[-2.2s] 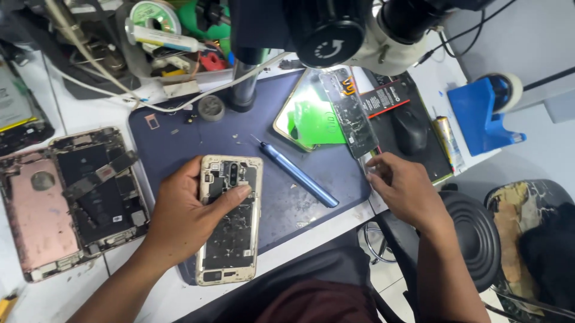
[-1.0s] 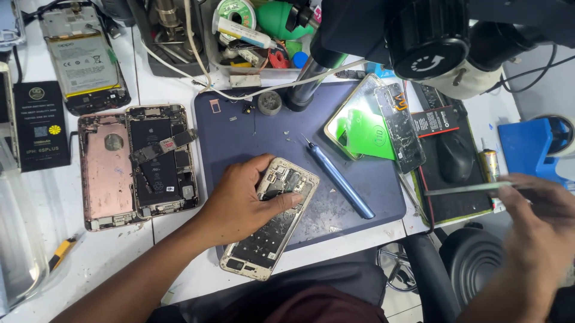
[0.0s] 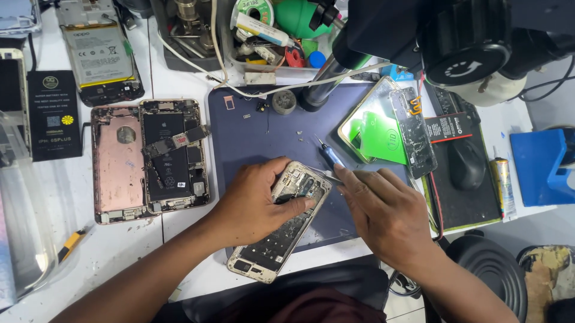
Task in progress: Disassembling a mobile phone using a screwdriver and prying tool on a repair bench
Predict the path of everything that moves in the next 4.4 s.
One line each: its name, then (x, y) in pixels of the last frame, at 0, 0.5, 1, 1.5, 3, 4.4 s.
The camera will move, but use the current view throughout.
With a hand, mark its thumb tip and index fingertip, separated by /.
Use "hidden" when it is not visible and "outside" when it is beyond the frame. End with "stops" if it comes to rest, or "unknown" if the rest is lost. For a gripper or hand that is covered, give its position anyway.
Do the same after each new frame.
gold phone with exposed internals: (279, 223) (274, 229) (265, 238) stops
left hand: (314, 202)/(302, 192) (312, 209)/(307, 198) (309, 228)/(308, 213) (308, 232)/(302, 218) (302, 229)/(301, 220) (303, 222)/(301, 213)
right hand: (343, 190)/(337, 168) (351, 184)/(332, 169) (349, 185)/(332, 179) (339, 193)/(343, 185) (339, 186)/(333, 199) (338, 184)/(317, 185)

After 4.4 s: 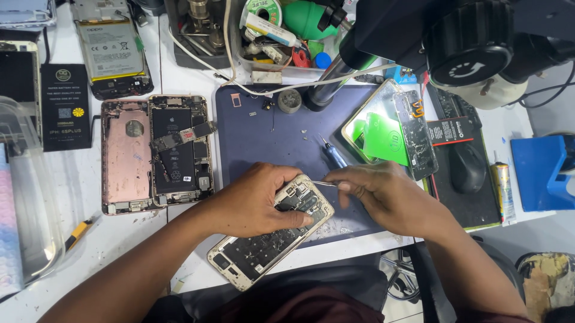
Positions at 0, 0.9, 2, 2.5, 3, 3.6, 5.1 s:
flat metal prying tool: (340, 185) (349, 184) (348, 186) (338, 185) (334, 180) (337, 185) (378, 186)
right hand: (342, 182)/(322, 182) (335, 194)/(334, 180) (337, 194)/(333, 177) (341, 177)/(329, 184) (337, 175)/(325, 181) (325, 193)/(321, 188) (311, 184)/(306, 182)

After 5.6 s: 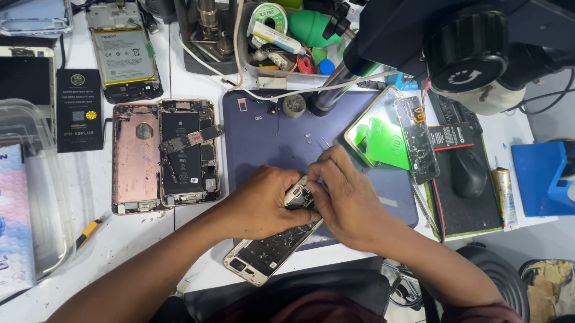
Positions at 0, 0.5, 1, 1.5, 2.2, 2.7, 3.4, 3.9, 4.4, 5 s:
gold phone with exposed internals: (278, 231) (280, 229) (287, 226) (284, 226) (285, 227) (269, 186) (331, 186) (359, 190) (353, 193) (369, 188)
blue electric screwdriver: (359, 184) (359, 184) (359, 184) (359, 184) (359, 184) (361, 164) hidden hidden hidden hidden
left hand: (309, 212)/(296, 205) (313, 214)/(303, 209) (314, 212)/(306, 205) (313, 211)/(312, 203) (317, 209)/(317, 200) (284, 141)/(284, 136) (320, 186)/(322, 161) (165, 98)/(162, 94) (175, 98)/(171, 106) (268, 125)/(262, 130)
right hand: (311, 181)/(313, 177) (379, 156)/(378, 156) (351, 154)/(351, 150) (358, 153)/(359, 153) (367, 158)/(360, 158) (357, 164)/(357, 156) (315, 229)/(353, 156) (349, 228)/(366, 161) (347, 231)/(361, 166) (365, 228)/(380, 160)

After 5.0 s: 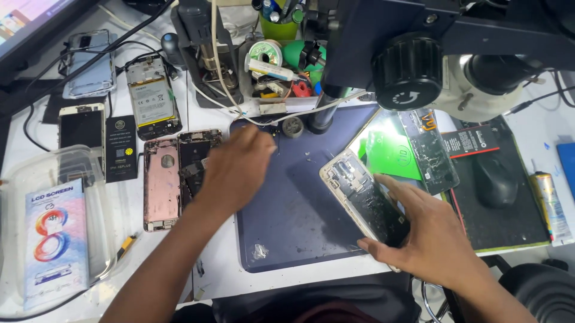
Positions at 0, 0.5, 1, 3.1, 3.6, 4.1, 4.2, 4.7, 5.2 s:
gold phone with exposed internals: (365, 205) (359, 208) (325, 205) (314, 206) (311, 210) (315, 220) (316, 219) (316, 225) (316, 224)
green plastic card: (392, 155) (392, 155) (392, 155) (392, 155) (392, 155) (392, 155) (392, 155) (437, 134) (520, 110)
cracked black phone back cover: (429, 151) (429, 151) (429, 151) (429, 151) (429, 151) (429, 151) (429, 151) (472, 133) (488, 134)
left hand: (268, 149)/(265, 154) (281, 140)/(284, 137) (321, 204)/(319, 185) (302, 224)/(300, 154) (291, 238)/(286, 171) (306, 255)/(281, 195) (307, 256)/(282, 195) (301, 210)/(285, 182) (294, 193)/(280, 183)
right hand: (362, 245)/(374, 176) (355, 247)/(367, 180) (317, 244)/(342, 173) unknown

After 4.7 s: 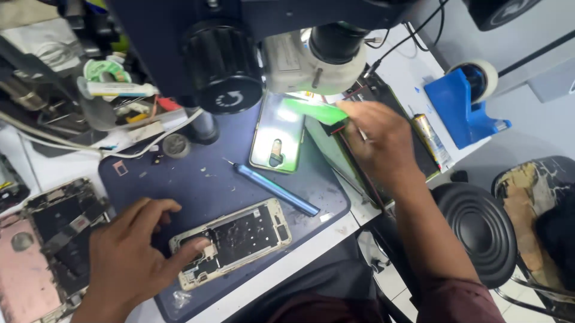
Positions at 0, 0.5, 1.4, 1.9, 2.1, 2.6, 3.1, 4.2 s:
blue electric screwdriver: (276, 188) (276, 188) (276, 188) (276, 188) (276, 188) (268, 178) (293, 182) (273, 165)
green plastic card: (316, 110) (379, 67) (363, 92) stops
cracked black phone back cover: (346, 100) (362, 96) (384, 90) stops
gray screwdriver with red cap: hidden hidden hidden hidden hidden outside (54, 227) (215, 219)
left hand: (205, 237)/(178, 213) (191, 222)/(173, 215) (138, 180)/(134, 173) outside outside outside outside (230, 227)/(219, 213)
right hand: (351, 121)/(337, 104) (400, 78)/(391, 68) (302, 150)/(306, 153) (298, 159)/(301, 155) (294, 167)/(296, 165) (281, 180)/(282, 184) (327, 161)/(314, 159) (251, 229)/(253, 202)

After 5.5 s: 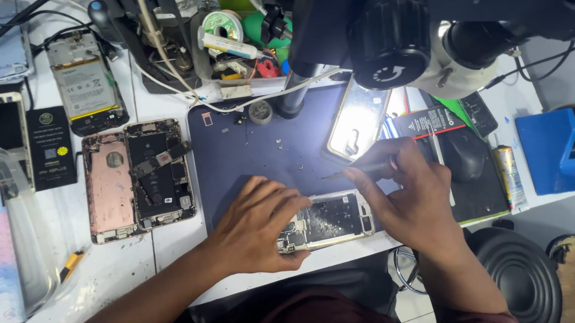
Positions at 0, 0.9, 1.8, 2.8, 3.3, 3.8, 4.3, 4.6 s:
gold phone with exposed internals: (319, 223) (276, 145) (266, 141) (263, 141) (260, 142) (291, 169) (309, 203) (314, 205)
gray screwdriver with red cap: (361, 169) (339, 177) (340, 192) (330, 141) (307, 132) (362, 136) (392, 169) (333, 179)
left hand: (307, 248)/(308, 201) (235, 172)/(262, 155) (228, 173)/(252, 155) (224, 172)/(250, 152) (221, 175)/(249, 152) (258, 211)/(256, 165) (297, 234)/(291, 195) (306, 242)/(298, 183)
right hand: (350, 170)/(371, 159) (331, 186)/(326, 197) (329, 197)/(331, 198) (315, 151)/(313, 149) (296, 143)/(285, 132) (335, 152)/(337, 157) (406, 160)/(388, 167) (321, 186)/(329, 176)

